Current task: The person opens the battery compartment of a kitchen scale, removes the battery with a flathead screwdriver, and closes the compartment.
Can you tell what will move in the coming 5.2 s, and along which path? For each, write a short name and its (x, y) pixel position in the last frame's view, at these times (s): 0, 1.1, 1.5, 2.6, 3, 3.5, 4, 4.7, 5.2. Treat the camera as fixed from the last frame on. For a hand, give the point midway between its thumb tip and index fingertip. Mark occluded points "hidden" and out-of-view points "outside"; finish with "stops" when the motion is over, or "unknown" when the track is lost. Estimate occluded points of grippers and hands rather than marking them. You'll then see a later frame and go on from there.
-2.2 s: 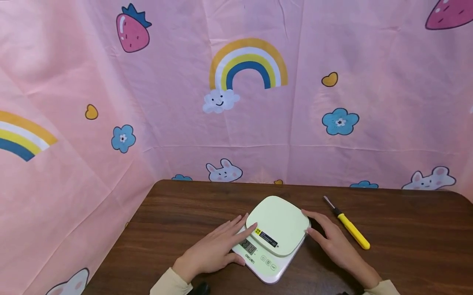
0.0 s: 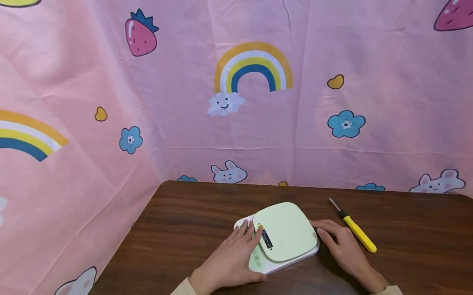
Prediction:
white digital kitchen scale: (278, 237) (278, 238) (277, 237) (282, 220) (283, 224) (283, 230) (280, 238) stops
left hand: (257, 252) (252, 246) (252, 243) (245, 210) (247, 212) (254, 222) (255, 229) stops
right hand: (303, 223) (297, 221) (299, 220) (302, 224) (302, 222) (302, 215) (275, 238) (275, 243) (277, 242)

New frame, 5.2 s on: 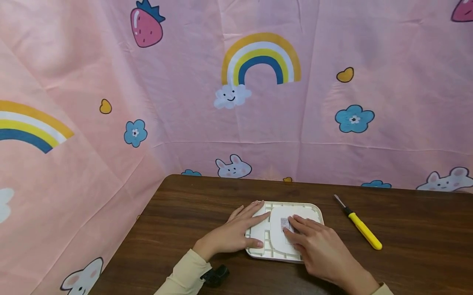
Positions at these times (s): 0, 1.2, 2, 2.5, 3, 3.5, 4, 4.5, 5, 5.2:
white digital kitchen scale: (285, 232) hidden (285, 225) stops
yellow-handled flathead screwdriver: (359, 223) (359, 223) (343, 212) (334, 221) (314, 217) (316, 218) (336, 223) (339, 228) stops
right hand: (282, 236) (334, 213) (342, 213) (329, 223) (316, 218) (316, 219) (331, 224) (336, 231) stops

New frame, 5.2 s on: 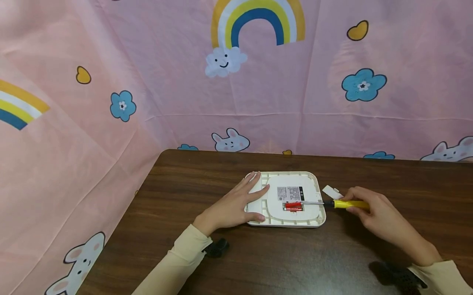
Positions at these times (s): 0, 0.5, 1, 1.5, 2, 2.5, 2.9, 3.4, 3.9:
yellow-handled flathead screwdriver: (340, 204) (343, 204) (334, 202) (306, 200) (313, 194) (336, 208) (332, 212) (345, 208) (372, 192)
right hand: (337, 206) (342, 206) (334, 202) (311, 193) (319, 192) (337, 209) (334, 213) (348, 209) (370, 194)

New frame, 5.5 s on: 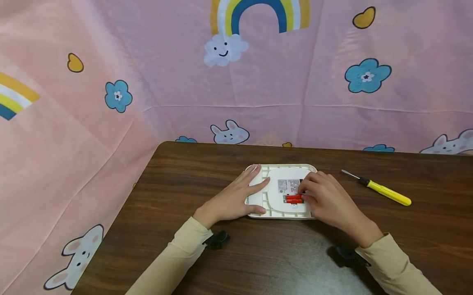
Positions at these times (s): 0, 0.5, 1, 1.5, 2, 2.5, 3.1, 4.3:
red battery: (294, 197) (300, 194) (310, 190) (356, 171) (357, 171) (358, 175) stops
right hand: (294, 195) (300, 191) (308, 188) (353, 170) (354, 171) (355, 170) (306, 182) (286, 201)

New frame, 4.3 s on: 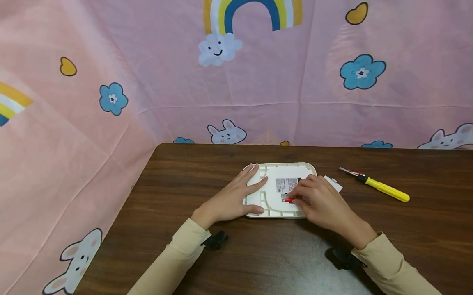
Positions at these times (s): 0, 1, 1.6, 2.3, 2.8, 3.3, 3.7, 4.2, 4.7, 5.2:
white battery compartment cover: (333, 184) (333, 184) (333, 184) (333, 184) (333, 184) (332, 182) (315, 178) (288, 195) stops
red battery: (290, 200) (301, 189) (366, 164) (363, 169) stops
right hand: (284, 199) (297, 188) (362, 165) (360, 169) (338, 170) (329, 178) (306, 176) (284, 198) (284, 200) (284, 204)

